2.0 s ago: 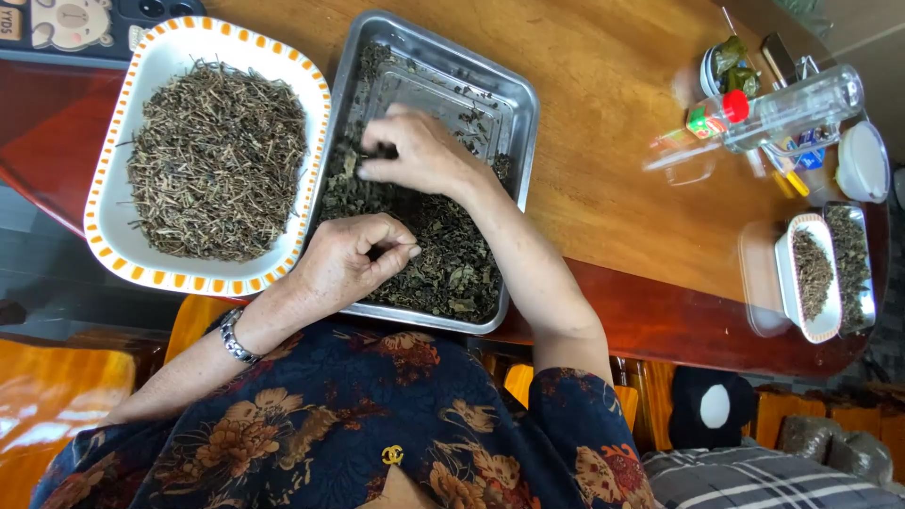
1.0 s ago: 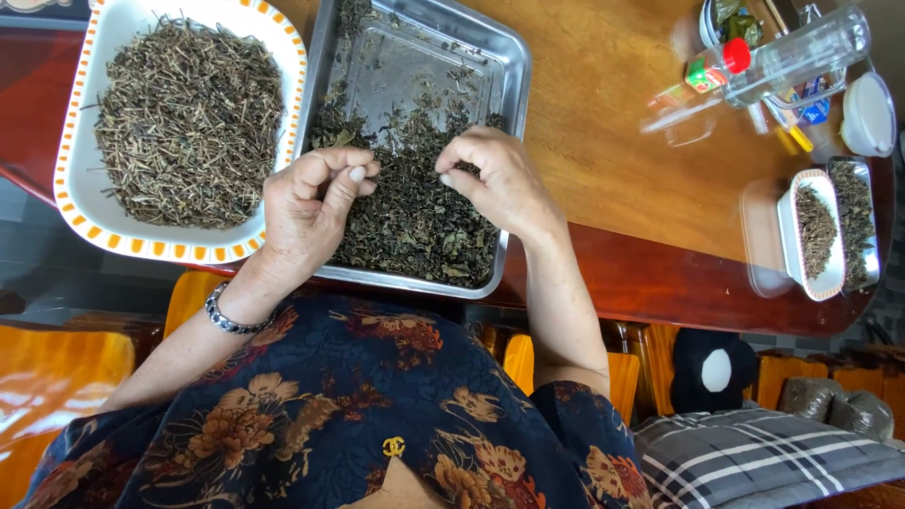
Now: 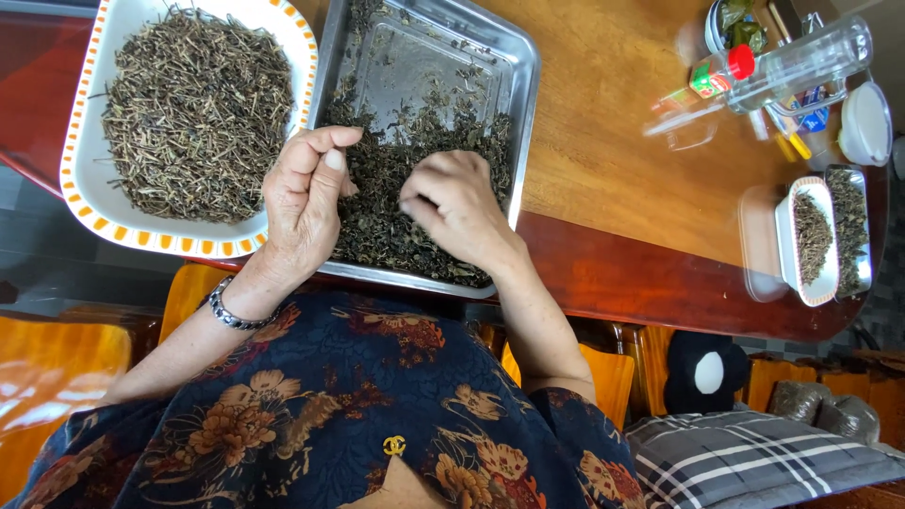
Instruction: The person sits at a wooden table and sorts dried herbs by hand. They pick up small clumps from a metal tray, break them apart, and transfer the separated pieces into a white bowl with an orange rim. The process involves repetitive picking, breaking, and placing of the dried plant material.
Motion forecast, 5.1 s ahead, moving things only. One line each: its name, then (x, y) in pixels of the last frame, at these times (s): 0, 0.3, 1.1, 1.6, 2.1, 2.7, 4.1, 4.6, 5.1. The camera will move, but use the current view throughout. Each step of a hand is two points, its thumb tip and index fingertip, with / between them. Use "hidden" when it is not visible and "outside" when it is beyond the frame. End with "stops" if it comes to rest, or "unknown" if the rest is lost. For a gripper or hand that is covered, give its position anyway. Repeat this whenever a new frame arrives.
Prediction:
left hand: (329, 148)/(354, 135) (352, 152)/(372, 144) (368, 162)/(374, 152) (367, 161)/(373, 152) (380, 166)/(388, 158) (383, 125)/(356, 149) (375, 98)/(387, 85) (310, 98)/(325, 81) (220, 108)/(206, 66)
right hand: (409, 205)/(404, 205) (439, 158)/(424, 156) (416, 122)/(408, 125) (410, 125)/(420, 145) (394, 142)/(400, 136) (443, 136)/(445, 143) (417, 167)/(404, 161) (470, 100)/(458, 94) (460, 115)/(456, 107)

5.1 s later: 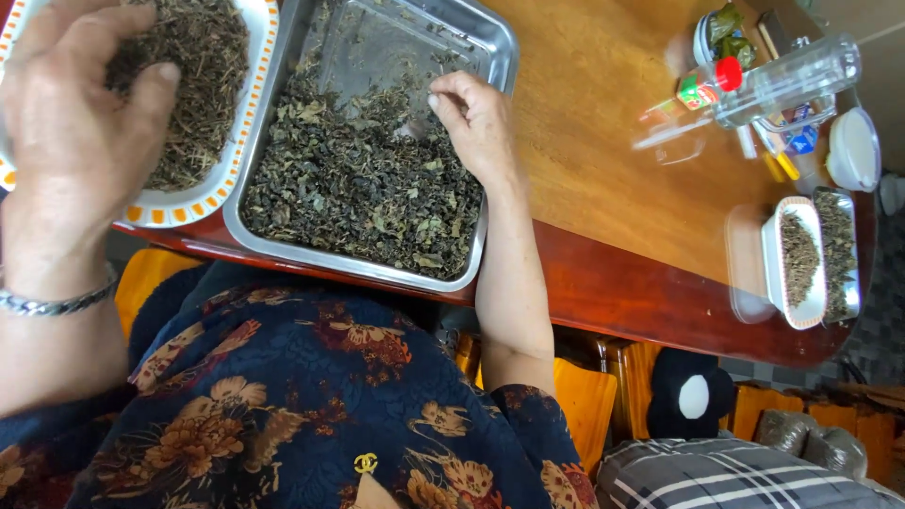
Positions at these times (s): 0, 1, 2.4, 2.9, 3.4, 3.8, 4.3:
left hand: (161, 61)/(144, 11) (377, 128)/(367, 131) (381, 105)/(410, 95) (400, 118)/(414, 105) (386, 105)/(406, 101) (388, 104)/(408, 96) (421, 123)/(421, 114)
right hand: (434, 99)/(430, 91) (422, 111)/(421, 111) (409, 161)/(413, 145) (427, 120)/(420, 129) (397, 150)/(403, 126) (422, 121)/(409, 125) (413, 133)/(415, 154)

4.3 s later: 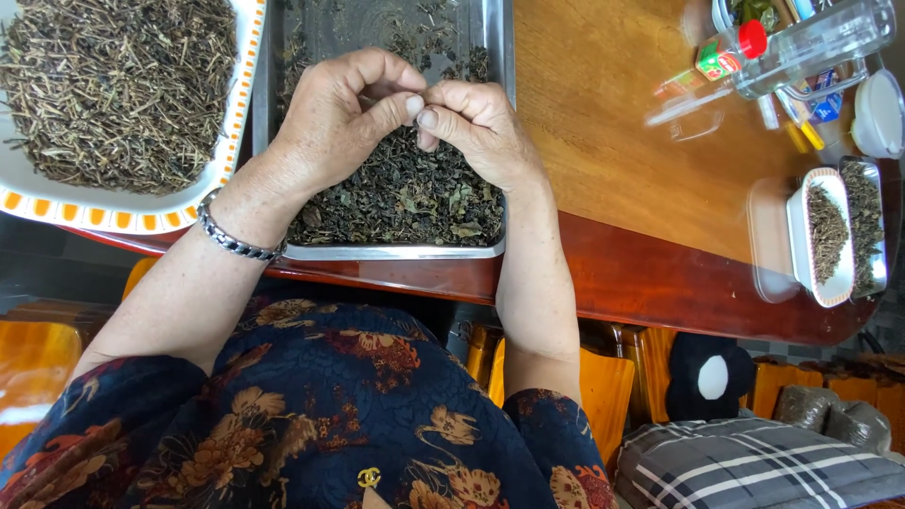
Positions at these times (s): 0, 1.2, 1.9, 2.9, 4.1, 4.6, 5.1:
left hand: (424, 102)/(424, 91) (363, 38)/(391, 34) (415, 101)/(419, 90) (356, 30)/(352, 28) (350, 26)/(346, 14) (352, 26)/(347, 16) (373, 29)/(384, 8)
right hand: (416, 114)/(419, 137) (407, 135)/(415, 122) (435, 90)/(430, 109) (451, 90)/(448, 93) (406, 43)/(412, 65) (403, 41)/(409, 56) (414, 30)/(412, 24)

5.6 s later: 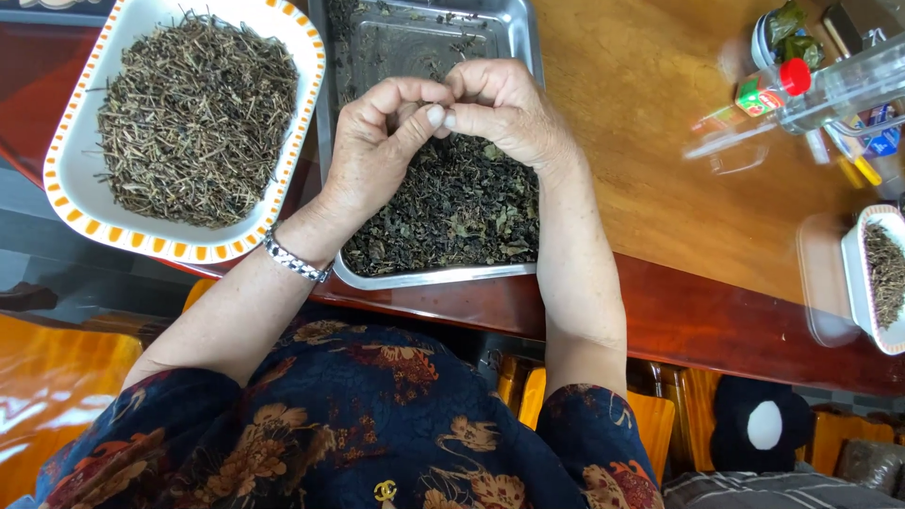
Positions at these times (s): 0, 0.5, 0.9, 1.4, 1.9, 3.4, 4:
small bunch of dried herb stems: hidden hidden (380, 115) (378, 117) hidden (403, 140) (389, 125)
left hand: (441, 113)/(445, 96) (415, 91)/(415, 81) (382, 68)/(385, 61) (386, 70)/(385, 64) (417, 91)/(422, 88) (399, 85)/(429, 87) (392, 76)/(420, 78)
right hand: (433, 116)/(437, 115) (451, 133)/(446, 118) (451, 149)/(453, 153) (426, 179)/(418, 167) (450, 136)/(455, 143) (430, 112)/(428, 113) (447, 183)/(438, 183)

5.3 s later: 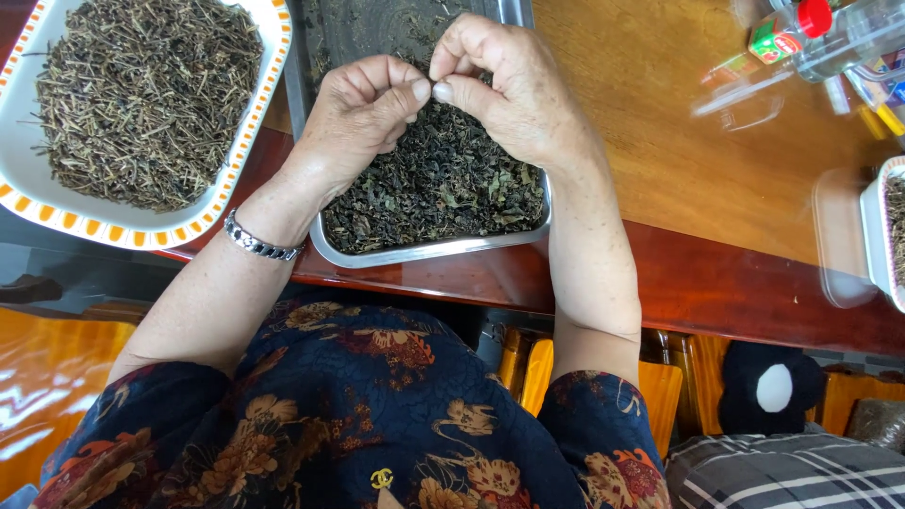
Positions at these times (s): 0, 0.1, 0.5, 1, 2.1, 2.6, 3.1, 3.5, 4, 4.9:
left hand: (427, 87)/(423, 97) (425, 85)/(424, 98) (426, 82)/(425, 85) (367, 54)/(355, 54) (433, 91)/(421, 96) (425, 79)/(416, 87) (386, 50)/(381, 59) (385, 58)/(372, 45) (413, 66)/(407, 59) (429, 85)/(429, 86)
right hand: (433, 84)/(437, 81) (439, 80)/(434, 79) (438, 73)/(443, 63) (452, 108)/(452, 114) (449, 72)/(455, 83) (429, 70)/(440, 90) (459, 119)/(464, 113) (444, 150)/(437, 129) (453, 87)/(451, 92) (435, 71)/(440, 83)

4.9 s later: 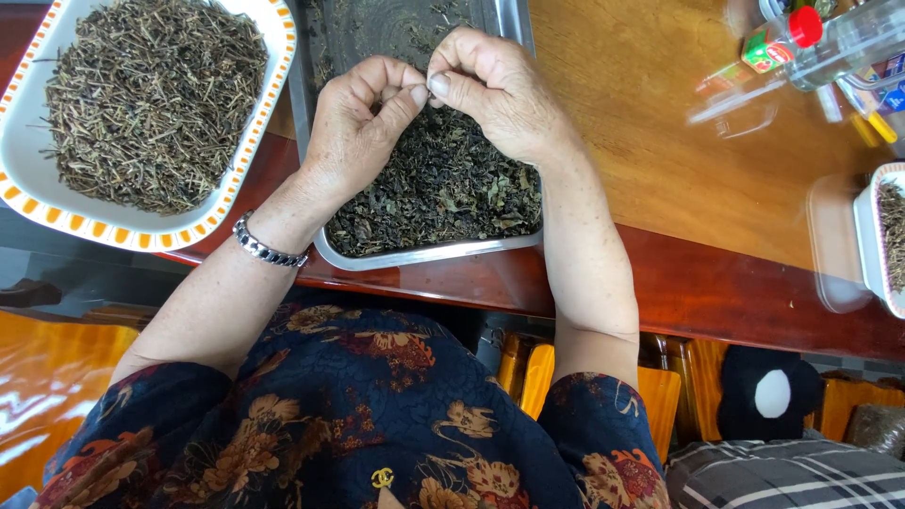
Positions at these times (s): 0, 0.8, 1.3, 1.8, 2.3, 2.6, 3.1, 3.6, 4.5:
left hand: (425, 91)/(425, 92) (436, 105)/(430, 102) (437, 102)/(431, 99) (394, 65)/(386, 80) (377, 61)/(357, 67) (365, 45)/(345, 58) (354, 46)/(350, 32) (358, 55)/(357, 38) (434, 108)/(427, 75)
right hand: (430, 78)/(435, 88) (434, 74)/(434, 82) (431, 83)/(433, 83) (491, 70)/(507, 97) (442, 75)/(484, 111) (445, 64)/(416, 88) (446, 96)/(461, 111) (404, 163)/(397, 157) (438, 93)/(444, 99)

